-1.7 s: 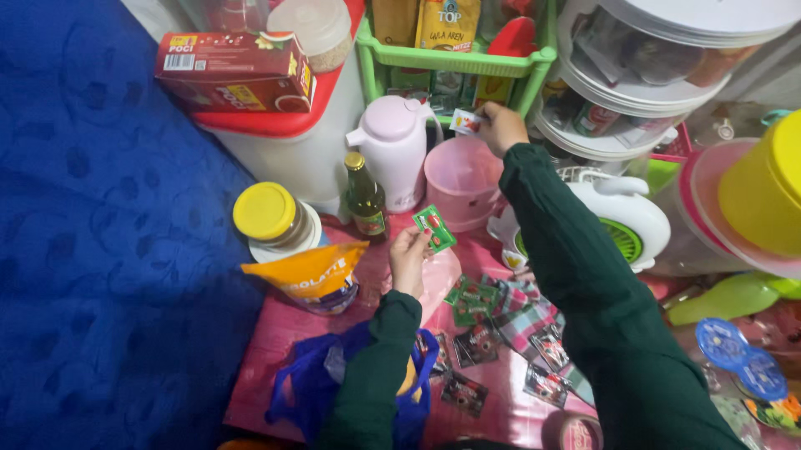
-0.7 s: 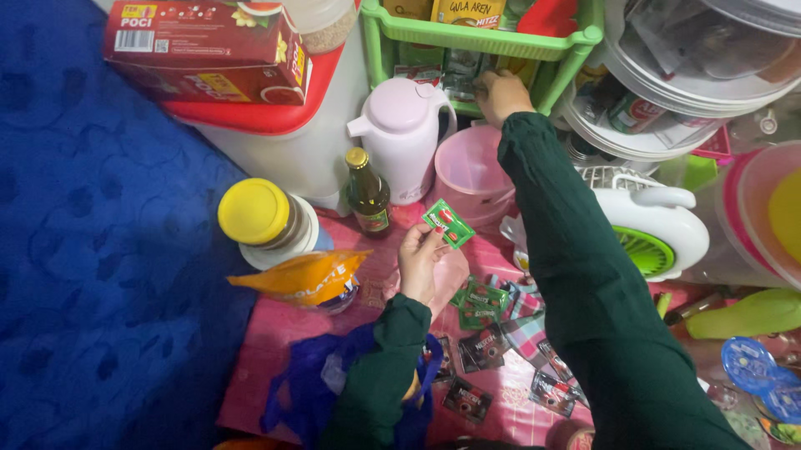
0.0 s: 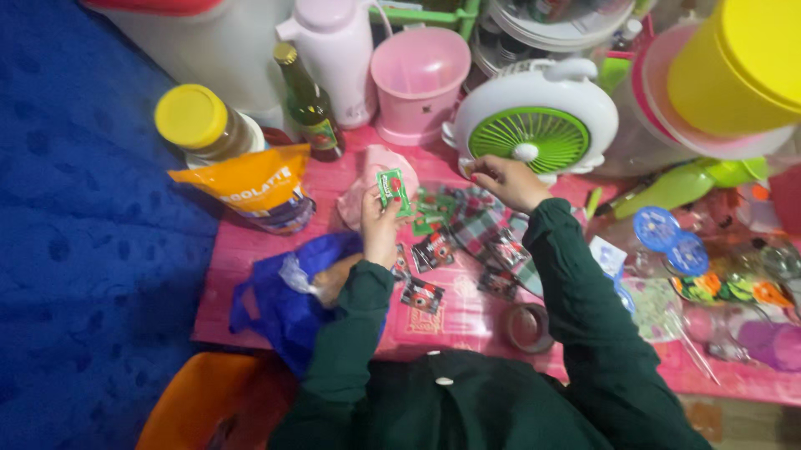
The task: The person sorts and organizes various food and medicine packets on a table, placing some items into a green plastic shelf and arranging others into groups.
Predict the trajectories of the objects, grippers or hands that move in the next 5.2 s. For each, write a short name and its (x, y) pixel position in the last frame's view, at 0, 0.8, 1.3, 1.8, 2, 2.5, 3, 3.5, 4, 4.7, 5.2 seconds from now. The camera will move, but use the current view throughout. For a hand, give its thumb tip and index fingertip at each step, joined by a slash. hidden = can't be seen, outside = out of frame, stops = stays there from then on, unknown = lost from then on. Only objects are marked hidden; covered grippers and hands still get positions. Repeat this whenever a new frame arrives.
green Royco sachet: (393, 190) (397, 243) (398, 246) (420, 234) (419, 231) (438, 234) (440, 233) (427, 212) (396, 136) hidden hidden
green Royco sachet: hidden hidden (427, 211) (460, 212) (472, 218) (456, 228) (455, 230) (431, 210) (400, 134) hidden hidden
left hand: (396, 198)/(390, 187) (392, 245)/(390, 241) (394, 253)/(391, 246) (407, 241)/(411, 236) (407, 239)/(413, 232) (427, 239)/(431, 234) (431, 233)/(435, 231) (406, 214)/(410, 205) (380, 142)/(379, 132) (344, 33)/outside (348, 34)/outside
right hand: (476, 178)/(472, 169) (446, 210)/(446, 198) (448, 213)/(453, 201) (472, 223)/(472, 217) (477, 230)/(480, 222) (458, 239)/(451, 230) (463, 240)/(463, 222) (447, 215)/(451, 208) (415, 135)/(411, 116) outside outside

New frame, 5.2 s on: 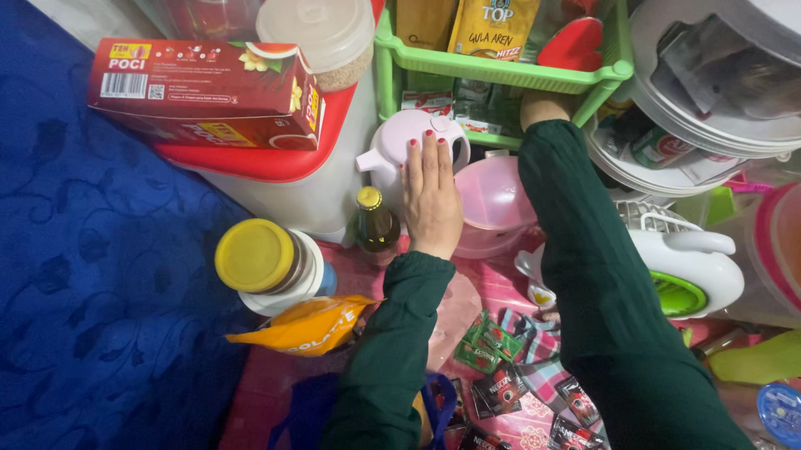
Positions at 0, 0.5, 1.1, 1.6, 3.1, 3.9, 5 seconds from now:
green Royco sachet: (502, 341) (502, 341) (502, 341) (502, 341) (520, 365) (545, 257) hidden
left hand: (447, 178)/(441, 140) (445, 180)/(438, 141) (461, 188)/(446, 142) (504, 312)/(503, 308) (512, 362)/(508, 347) (489, 268)/(486, 240) (456, 175)/(444, 138)
right hand: (522, 90)/(522, 83) (524, 90)/(527, 79) (512, 192)/(521, 161) (590, 382)/(583, 356) (546, 356)/(542, 351) (571, 273)/(570, 259) (517, 103)/(520, 100)

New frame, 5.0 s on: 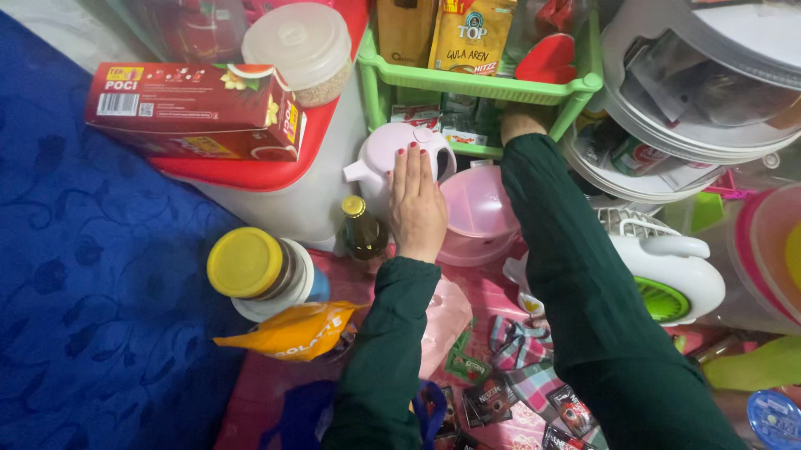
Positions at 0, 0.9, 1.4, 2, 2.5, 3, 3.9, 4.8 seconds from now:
left hand: (436, 185)/(424, 151) (436, 188)/(423, 154) (432, 187)/(420, 153) (437, 185)/(426, 152) (435, 186)/(426, 151) (439, 200)/(431, 162) (474, 419)/(481, 392) (455, 380)/(453, 352)
right hand: (500, 116)/(503, 114) (496, 114)/(497, 107) (483, 110)/(481, 102) (474, 102)/(472, 94) (463, 110)/(476, 96) (504, 237)/(504, 211) (504, 405)/(494, 381) (489, 380)/(490, 364)

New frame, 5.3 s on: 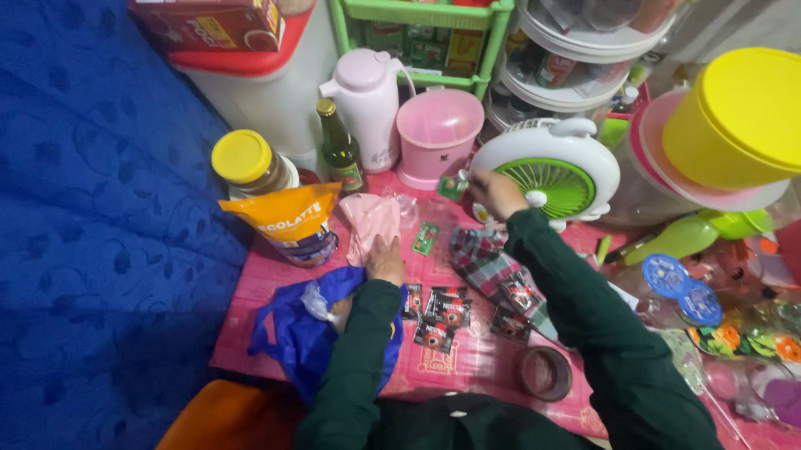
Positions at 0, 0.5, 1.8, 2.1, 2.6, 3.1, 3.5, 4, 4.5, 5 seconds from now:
green Royco sachet: (452, 188) (441, 74) hidden hidden hidden hidden hidden hidden hidden hidden
green Royco sachet: (425, 238) (425, 238) (425, 238) (425, 238) (425, 238) (425, 238) (425, 238) (426, 249) (442, 244) (440, 203)
left hand: (399, 259)/(395, 236) (402, 242)/(385, 217) (393, 101)/(373, 68) (393, 104)/(375, 71) (396, 149)/(389, 118) (415, 257)/(419, 246) (422, 256)/(424, 240) (419, 257)/(417, 253) (427, 245)/(427, 243) (424, 196)/(421, 187)
right hand: (471, 189)/(471, 181) (457, 73)/(456, 68) (442, 60)/(445, 54) (438, 59)/(443, 48) (427, 139)/(433, 136) (455, 248)/(457, 240) (461, 283)/(463, 274) (466, 288)/(467, 277) (458, 258)/(461, 238) (456, 206)/(455, 202)

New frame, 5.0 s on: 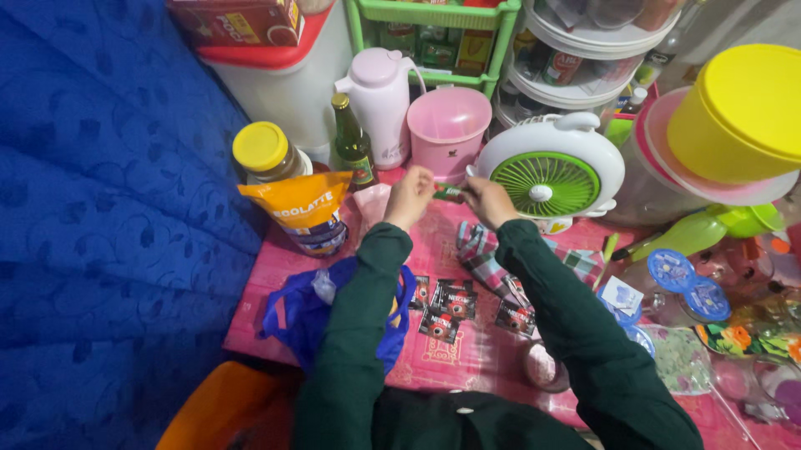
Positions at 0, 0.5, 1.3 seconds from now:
green Royco sachet: (448, 193) (460, 90) hidden
left hand: (433, 185)/(430, 177) (406, 105)/(384, 71) (394, 91)/(378, 61)
right hand: (464, 196)/(463, 192) (478, 92)/(476, 87) (454, 54)/(453, 50)

